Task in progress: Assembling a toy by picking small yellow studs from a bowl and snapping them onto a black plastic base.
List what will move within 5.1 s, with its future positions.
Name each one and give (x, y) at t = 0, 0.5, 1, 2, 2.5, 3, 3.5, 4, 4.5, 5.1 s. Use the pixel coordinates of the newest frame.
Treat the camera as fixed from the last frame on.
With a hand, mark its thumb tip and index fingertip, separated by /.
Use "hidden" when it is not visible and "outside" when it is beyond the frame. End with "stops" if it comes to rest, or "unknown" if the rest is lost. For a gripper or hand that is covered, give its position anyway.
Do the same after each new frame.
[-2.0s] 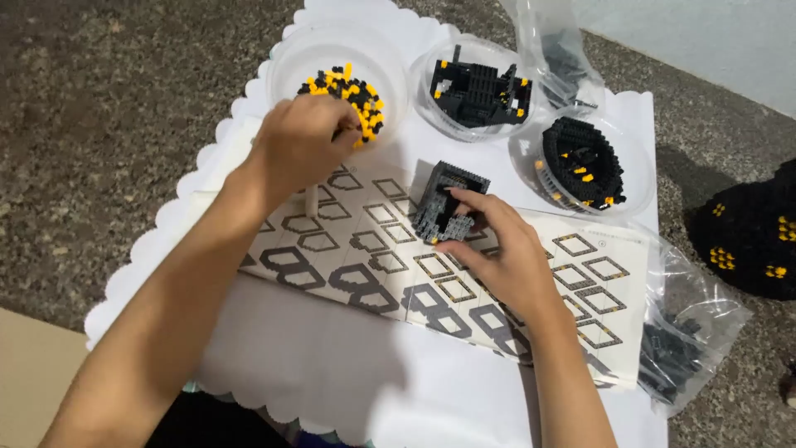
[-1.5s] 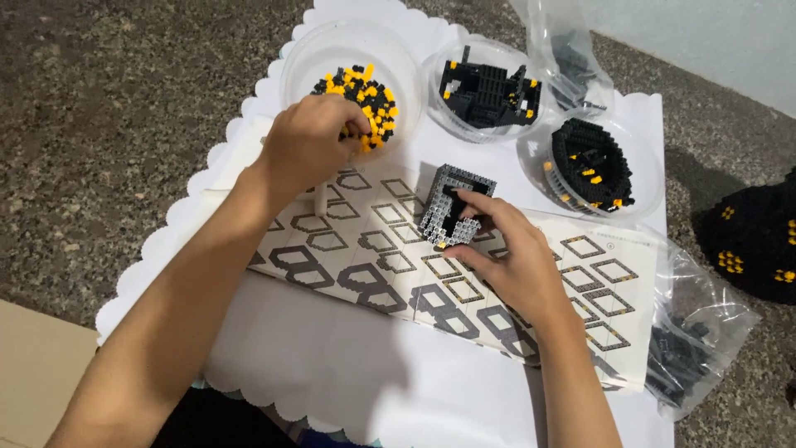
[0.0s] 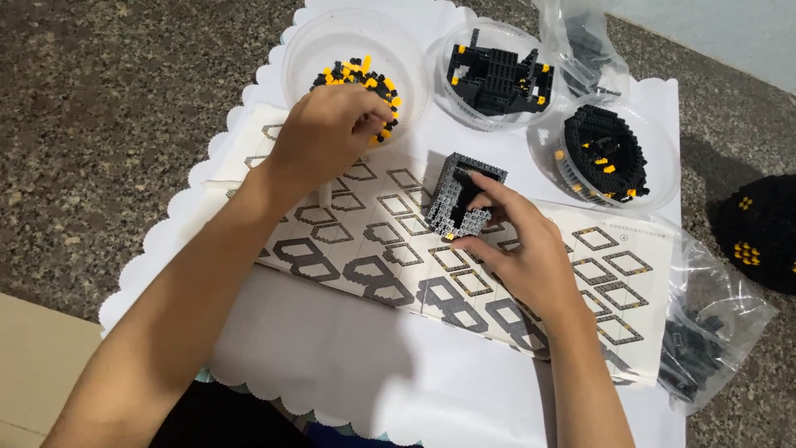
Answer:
left hand: (383, 114)/(382, 121) (415, 133)/(372, 154) (401, 146)/(386, 139) (360, 127)/(360, 131) (346, 131)/(358, 132) (337, 120)/(324, 136) (320, 182)/(349, 122) (363, 159)/(364, 124) (364, 153)/(362, 129) (347, 127)/(363, 125)
right hand: (455, 246)/(476, 175) (453, 246)/(472, 176) (460, 244)/(482, 176) (454, 245)/(485, 170) (455, 245)/(479, 175) (454, 248)/(476, 177) (453, 247)/(471, 181) (461, 237)/(473, 196) (481, 220)/(478, 211) (504, 215)/(483, 205)

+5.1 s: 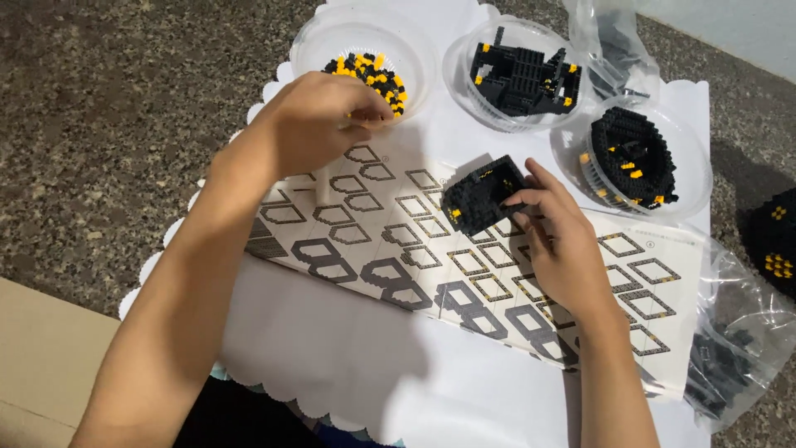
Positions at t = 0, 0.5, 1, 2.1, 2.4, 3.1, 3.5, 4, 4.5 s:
hollow black brick assembly with yellow cross: (485, 195) (488, 197) (487, 197) (497, 202) (498, 202) (497, 222) (480, 230) (529, 226) (536, 234)
folded paper instruction sheet: (466, 255) (466, 255) (466, 255) (466, 255) (466, 255) (466, 255) (466, 255) (472, 252) (516, 270)
left hand: (369, 127)/(385, 125) (388, 124)/(389, 120) (379, 133)/(389, 120) (487, 259)/(510, 144) (492, 262)/(511, 147) (498, 210)/(493, 172) (460, 156)/(464, 154) (423, 304)/(466, 214) (485, 273)/(507, 204)
right hand: (528, 221)/(507, 210) (485, 231)/(491, 195) (482, 235)/(493, 201) (524, 219)/(522, 190) (534, 222)/(529, 189) (525, 206)/(525, 172) (517, 203)/(501, 195) (563, 193)/(540, 183) (564, 186)/(529, 184)

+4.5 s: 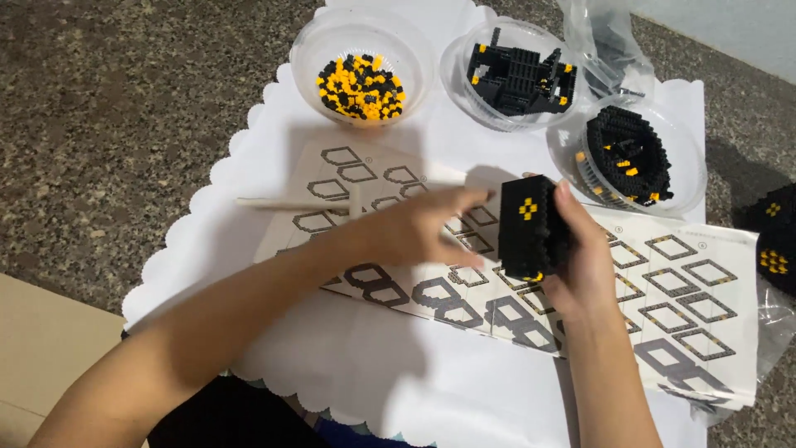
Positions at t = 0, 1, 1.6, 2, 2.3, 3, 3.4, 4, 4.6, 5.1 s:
hollow black brick assembly with yellow cross: (532, 229) (474, 215) (469, 224) (470, 227) (475, 228) (483, 219) (482, 219) (487, 222) stops
left hand: (482, 267)/(502, 199) (458, 194)/(469, 161) (461, 193)/(476, 175) (467, 188)/(474, 183) (473, 188)/(478, 181) (474, 196)/(479, 176) (473, 198)/(476, 174) (422, 132)/(420, 139) (387, 105)/(364, 119) (387, 115)/(357, 128)
right hand: (559, 180)/(525, 180) (504, 217)/(502, 181) (513, 199)/(484, 179) (523, 194)/(492, 179) (525, 194)/(494, 178) (533, 190)/(504, 176) (532, 185)/(502, 168) (540, 192)/(508, 178) stops

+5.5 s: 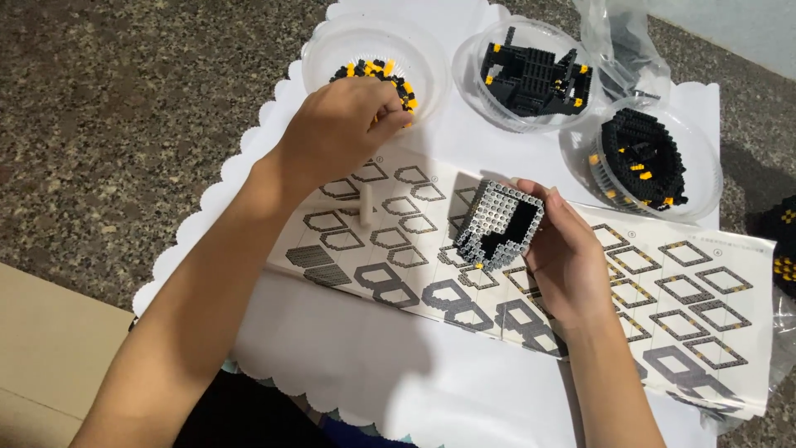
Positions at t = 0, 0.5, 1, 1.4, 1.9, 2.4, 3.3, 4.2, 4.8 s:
hollow black brick assembly with yellow cross: (500, 225) (501, 232) (532, 257) (530, 262) (526, 261) (517, 261) (513, 243) (504, 206) (503, 206)
left hand: (404, 119)/(377, 125) (416, 118)/(362, 143) (414, 120)/(361, 141) (414, 120)/(363, 139) (414, 120)/(362, 141) (414, 121)/(372, 139) (419, 122)/(373, 140) (499, 248)/(485, 218) (488, 231)/(495, 217)
right hand: (551, 194)/(519, 185) (552, 191)/(512, 190) (546, 194)/(510, 206) (541, 197)/(506, 211) (537, 196)/(499, 208) (533, 196)/(496, 209) (549, 191)/(508, 191) (551, 213)/(533, 183) (488, 248)/(513, 190)

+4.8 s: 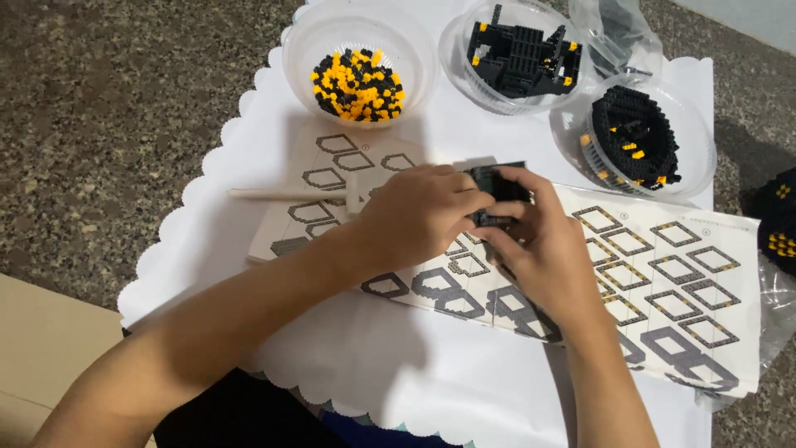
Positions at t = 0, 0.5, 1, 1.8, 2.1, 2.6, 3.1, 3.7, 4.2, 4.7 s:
hollow black brick assembly with yellow cross: (491, 194) (492, 188) (491, 187) (479, 191) (474, 187) (477, 187) (479, 185) (482, 171) (491, 162) (490, 171)
left hand: (477, 220)/(483, 205) (479, 204)/(474, 207) (480, 202)/(485, 197) (486, 185)/(478, 177) (467, 195)/(453, 202) (468, 198)/(459, 201) (477, 203)/(473, 196) (474, 197)/(470, 199) (467, 185)/(509, 170) (468, 183)/(503, 165)
right hand: (477, 237)/(501, 177) (485, 224)/(493, 177) (479, 219)/(496, 191) (499, 188)/(521, 164) (470, 211)/(494, 181) (466, 211)/(494, 192) (466, 210)/(499, 191) (479, 211)/(506, 192) (485, 207)/(510, 195) (479, 204)/(518, 187)

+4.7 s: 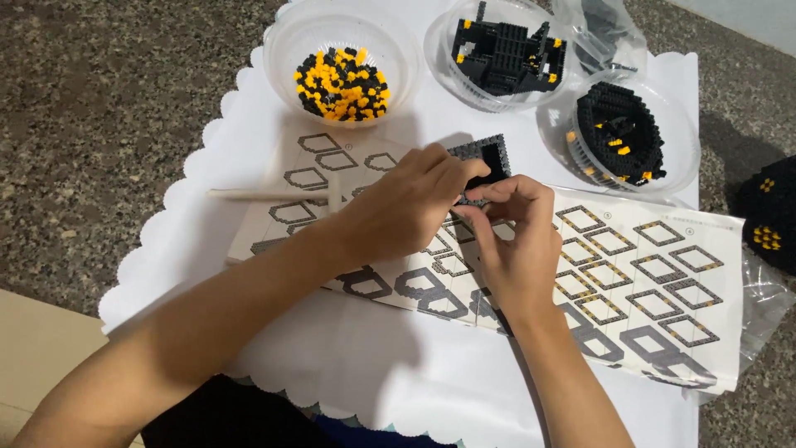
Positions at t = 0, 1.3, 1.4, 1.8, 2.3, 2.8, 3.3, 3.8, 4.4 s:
hollow black brick assembly with yellow cross: (473, 172) (461, 185) (462, 184) (456, 181) (436, 207) (430, 210) (430, 206) (433, 209) (435, 211)
small white plastic mallet: (295, 194) (295, 194) (295, 194) (296, 194) (297, 194) (421, 208) (441, 237) (440, 235) (438, 245)
left hand: (451, 184)/(485, 166) (400, 176)/(407, 172) (399, 172)/(414, 162) (445, 174)/(450, 122) (314, 198)/(306, 141) (379, 235)/(388, 219) (393, 276)/(412, 239) (374, 283)/(408, 239) (369, 292)/(407, 244)
right hand: (462, 205)/(499, 188) (482, 222)/(500, 187) (484, 223)/(499, 189) (477, 213)/(495, 187) (446, 239)/(459, 188) (439, 247)/(448, 204) (440, 243)/(452, 190) (440, 248)/(463, 176) (450, 248)/(463, 174)

